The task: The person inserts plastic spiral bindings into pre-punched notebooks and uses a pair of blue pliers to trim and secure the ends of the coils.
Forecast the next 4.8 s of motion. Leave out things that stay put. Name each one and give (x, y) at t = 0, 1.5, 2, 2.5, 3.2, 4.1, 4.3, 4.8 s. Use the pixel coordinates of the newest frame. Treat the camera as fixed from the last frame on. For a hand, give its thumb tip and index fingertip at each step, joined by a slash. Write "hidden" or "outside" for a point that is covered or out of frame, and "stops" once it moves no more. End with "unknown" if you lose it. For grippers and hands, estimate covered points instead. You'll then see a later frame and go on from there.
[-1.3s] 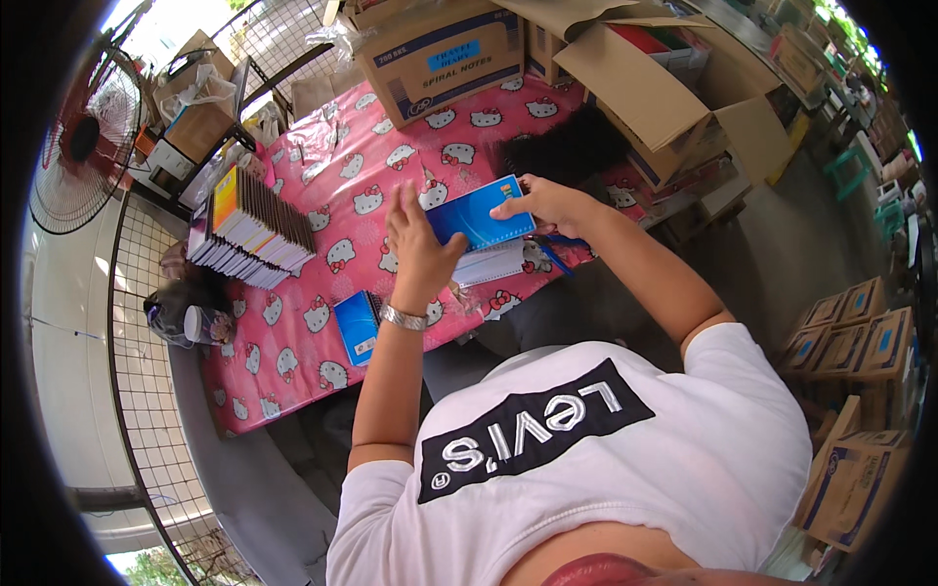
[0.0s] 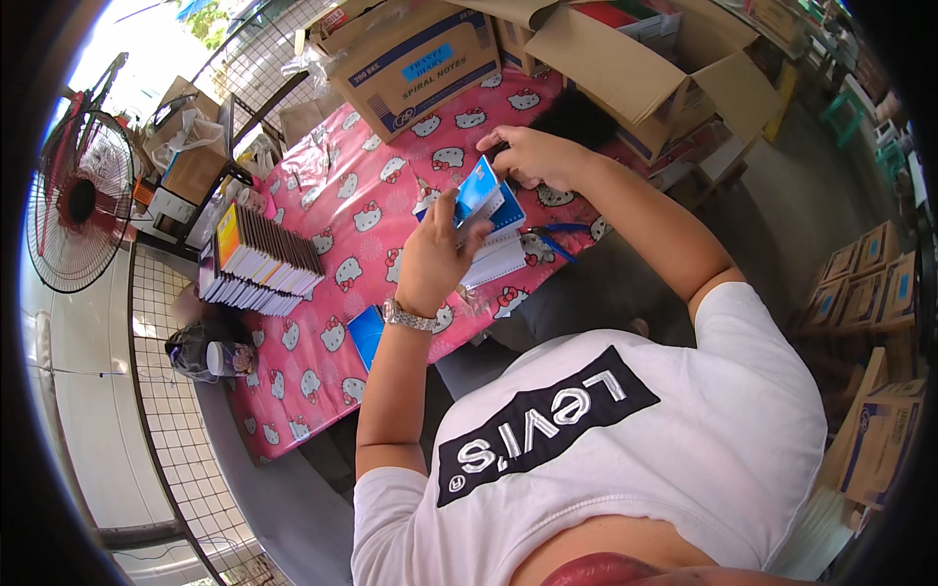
dark green rubber pad: hidden hidden hidden hidden (484, 167) (572, 156) (582, 166) (603, 187)
blue notebook: (478, 198) (474, 198) (486, 192) (472, 202) (481, 204) (467, 192) (458, 179) (457, 180)
black spiral coil: hidden (484, 180) (487, 186) (482, 185) (475, 184) (459, 175) (443, 162) (444, 159)
left hand: (463, 219)/(458, 193) (484, 190)/(477, 182) (486, 198)/(485, 176) (467, 195)/(456, 182) (454, 203)/(446, 182) (424, 197)/(417, 186) (417, 193)/(412, 186) (431, 180)/(419, 186)
right hand: (489, 169)/(481, 151) (521, 179)/(493, 172) (500, 167)/(487, 147) (571, 192)/(578, 169) (495, 171)/(479, 165) (561, 173)/(574, 162) (565, 214)/(575, 181) (561, 239)/(557, 218)

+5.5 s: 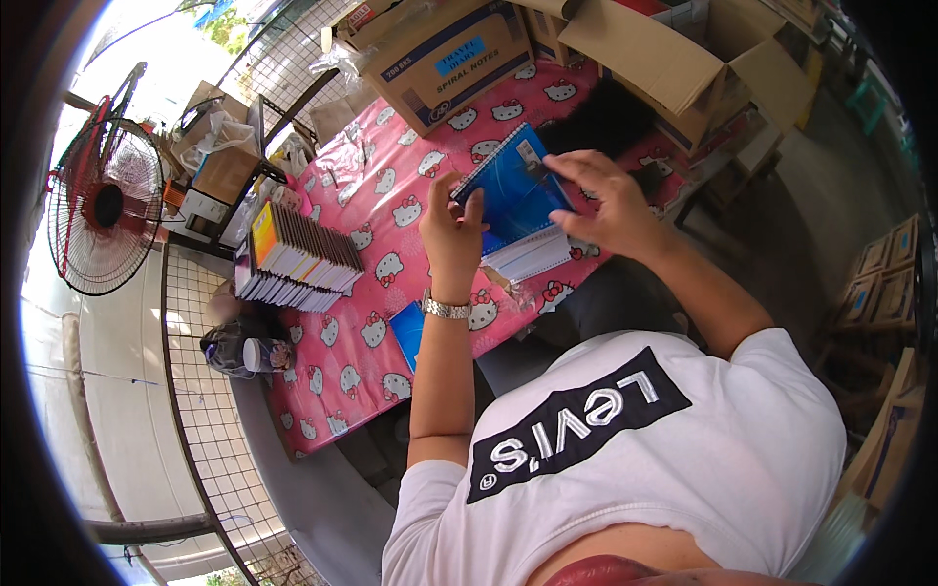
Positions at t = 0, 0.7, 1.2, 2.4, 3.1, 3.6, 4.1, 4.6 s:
blue-handled pliers: (557, 183) (509, 219) (595, 255) (602, 247) stops
blue notebook: (506, 173) (507, 174) (408, 333) (463, 335) stops
blue notebook: (522, 214) (522, 214) (522, 214) (548, 183) (551, 185) (543, 188) (539, 192) (547, 191)
black spiral coil: (488, 158) (492, 166) (428, 327) hidden hidden hidden hidden hidden
black spiral coil: hidden hidden hidden hidden (571, 185) (555, 196) (546, 185) (535, 172)
left hand: (475, 185)/(466, 181) (468, 209)/(463, 191) (394, 356)/(386, 351) (533, 224)/(532, 204) (530, 219)/(530, 199) (519, 210)/(518, 193) (504, 189)/(505, 171) (523, 192)/(522, 177)
right hand: (561, 214)/(553, 158) (517, 253)/(502, 220) (588, 224)/(583, 202) (599, 103)/(598, 103) (594, 180)/(575, 176) (573, 207)/(563, 189) (575, 151)/(563, 144) (560, 166)/(547, 157)

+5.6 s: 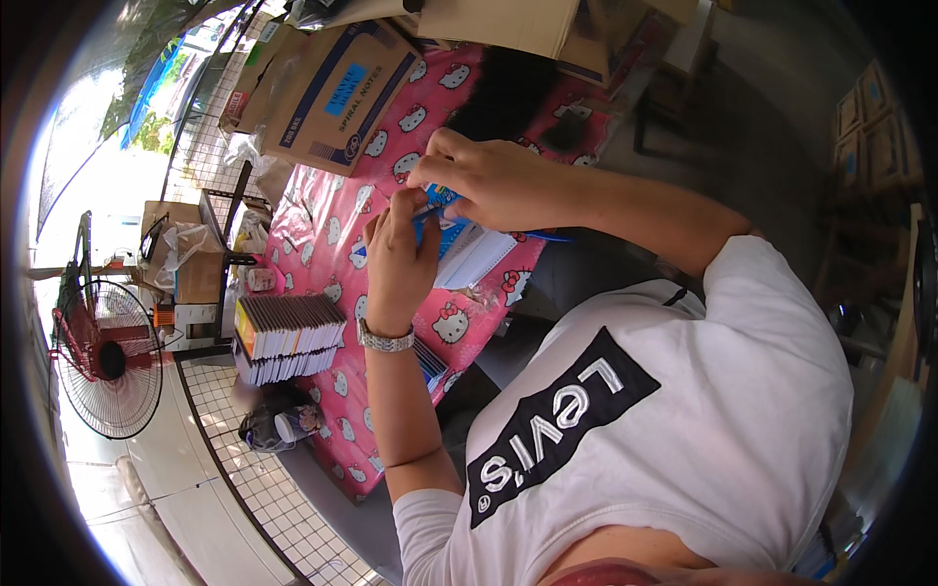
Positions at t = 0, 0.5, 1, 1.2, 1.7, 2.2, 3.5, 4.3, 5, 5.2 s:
blue-handled pliers: (542, 236) (542, 236) (542, 236) (542, 236) (542, 236) (542, 236) (531, 171) (385, 269) (531, 188) (528, 204)
dark green rubber pad: (567, 132) (553, 137) (412, 163) (406, 170) (390, 196) (455, 130) (559, 126) stops
blue notebook: (427, 218) (434, 225) (425, 224) (425, 229) (421, 226) (419, 221) (391, 202) (370, 208) (356, 364) (410, 376)
black spiral coil: (427, 211) (424, 208) (422, 205) (421, 208) (409, 204) (407, 199) (409, 169) (386, 191) (418, 340) (424, 362)
left hand: (431, 220)/(421, 195) (430, 214)/(421, 190) (431, 221)/(409, 207) (412, 226)/(395, 212) (391, 234)/(380, 226) (388, 230)/(379, 224) (399, 227)/(386, 214) (389, 246)/(371, 233) (325, 349)/(330, 344) (386, 351)/(388, 346)
right hand: (445, 205)/(418, 179) (534, 137)/(552, 121) (408, 149)/(394, 171) (411, 174)/(404, 183) (410, 197)/(397, 191) (461, 135)/(469, 117) (537, 183)/(539, 154) (450, 249)/(413, 228) (544, 167)/(535, 167) (512, 154)/(517, 152)

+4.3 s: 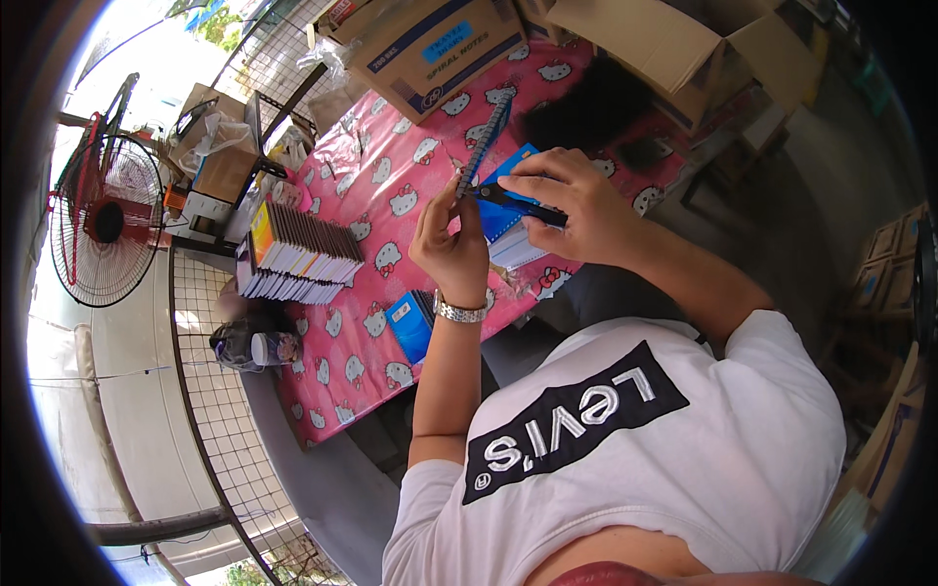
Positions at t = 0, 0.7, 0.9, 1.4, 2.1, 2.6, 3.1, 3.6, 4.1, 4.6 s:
blue-handled pliers: (520, 204) (607, 197) (600, 209) stops
blue notebook: (485, 148) (371, 305) (413, 336) (414, 327) (465, 323) stops
blue notebook: (504, 204) (504, 204) (504, 204) (504, 204) (526, 177) (524, 175) (516, 171) (518, 184) (521, 187) (527, 188)
black spiral coil: (482, 144) (437, 304) (431, 328) (431, 323) hidden hidden hidden hidden hidden hidden
black spiral coil: hidden hidden hidden hidden hidden (566, 166) (540, 185) (530, 175) (519, 163) hidden
left hand: (466, 197)/(455, 177) (342, 281)/(349, 277) (397, 304)/(400, 300) (413, 333)/(393, 317) (527, 213)/(524, 196) (518, 207)/(518, 191) (513, 195)/(507, 179) (498, 169)/(500, 154) (513, 184)/(508, 169) (524, 195)/(523, 175)
right hand: (534, 220)/(510, 185) (614, 184)/(603, 181) (585, 162)/(589, 162) (592, 106)/(595, 98) (588, 139)/(574, 134) (586, 166)/(568, 160) (559, 198)/(552, 182) (554, 158)/(557, 134) (552, 161)/(525, 150) (540, 176)/(522, 147)

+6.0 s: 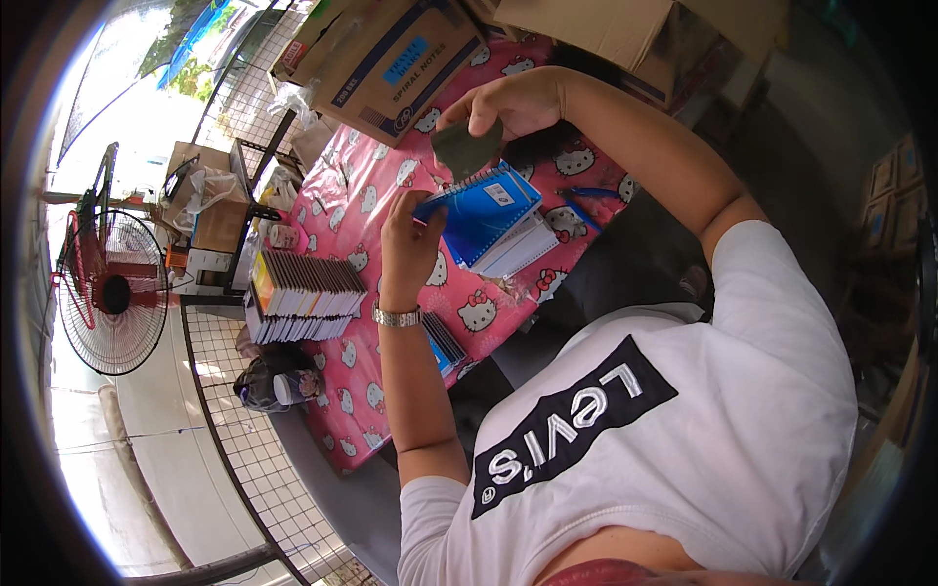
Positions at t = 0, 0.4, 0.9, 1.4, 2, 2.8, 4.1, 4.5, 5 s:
blue-handled pliers: (583, 202) (583, 202) (583, 202) (496, 210) (548, 160) (591, 202) stops
dark green rubber pad: (466, 148) (452, 153) (623, 139) stops
blue notebook: (481, 204) (479, 201) (467, 179) (460, 164) (373, 268) (422, 352) (450, 352) stops
blue notebook: (479, 237) (479, 237) (479, 237) (479, 237) (479, 237) (479, 237) (508, 186) (493, 188) (491, 194)
black spiral coil: (466, 185) (461, 184) (451, 165) (454, 158) (347, 272) (437, 341) hidden hidden hidden
black spiral coil: hidden hidden hidden hidden hidden hidden (538, 173) (523, 189) hidden
left hand: (441, 212)/(432, 199) (441, 207)/(431, 193) (425, 204)/(429, 196) (445, 203)/(439, 195) (368, 306)/(356, 300) (422, 377)/(410, 377) (502, 216)/(500, 202) (490, 208)/(485, 196) (466, 183)/(470, 160)
right hand: (471, 159)/(449, 166) (459, 162)/(444, 167) (589, 187)/(595, 145) (520, 236)/(496, 176) (552, 170)/(541, 135) (556, 106)/(555, 93) (551, 166)/(538, 170) (539, 194)/(532, 182) (522, 184)/(530, 141)

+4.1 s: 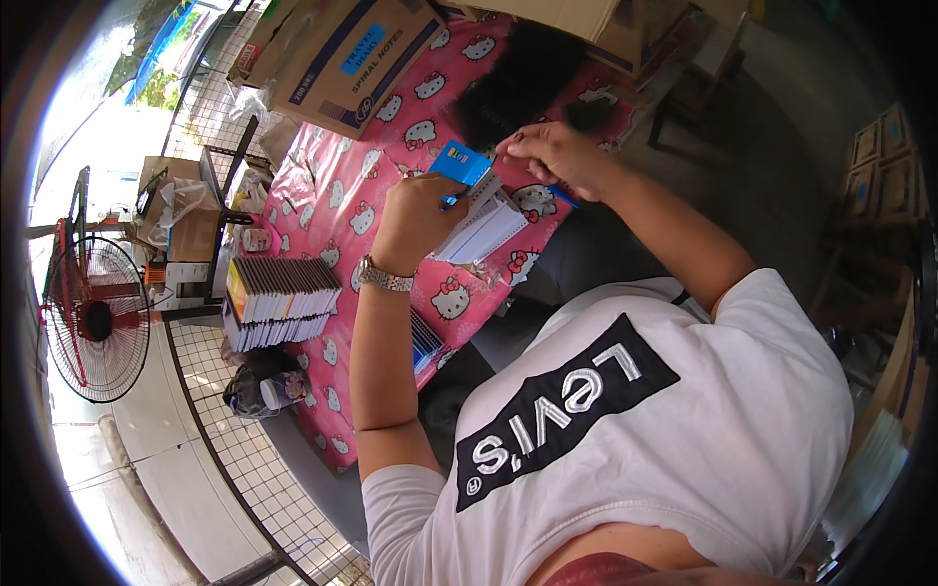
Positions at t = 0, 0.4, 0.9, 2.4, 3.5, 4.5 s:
dark green rubber pad: (589, 114) (589, 114) (589, 114) (589, 114) (445, 150) (424, 130)
blue notebook: (459, 173) (445, 175) (440, 183) (453, 182) (437, 193) (415, 200)
black spiral coil: (498, 155) (482, 173) hidden (450, 179) (438, 171) (435, 172)
left hand: (463, 203)/(460, 188) (450, 195)/(444, 183) (421, 172)/(424, 148) (452, 191)/(446, 170) (445, 185)/(431, 172) (445, 180)/(433, 164)
right hand: (511, 146)/(498, 152) (499, 177)/(491, 165) (480, 168)/(486, 122) (460, 154)/(449, 137) (474, 140)/(451, 146) (459, 111)/(436, 120)

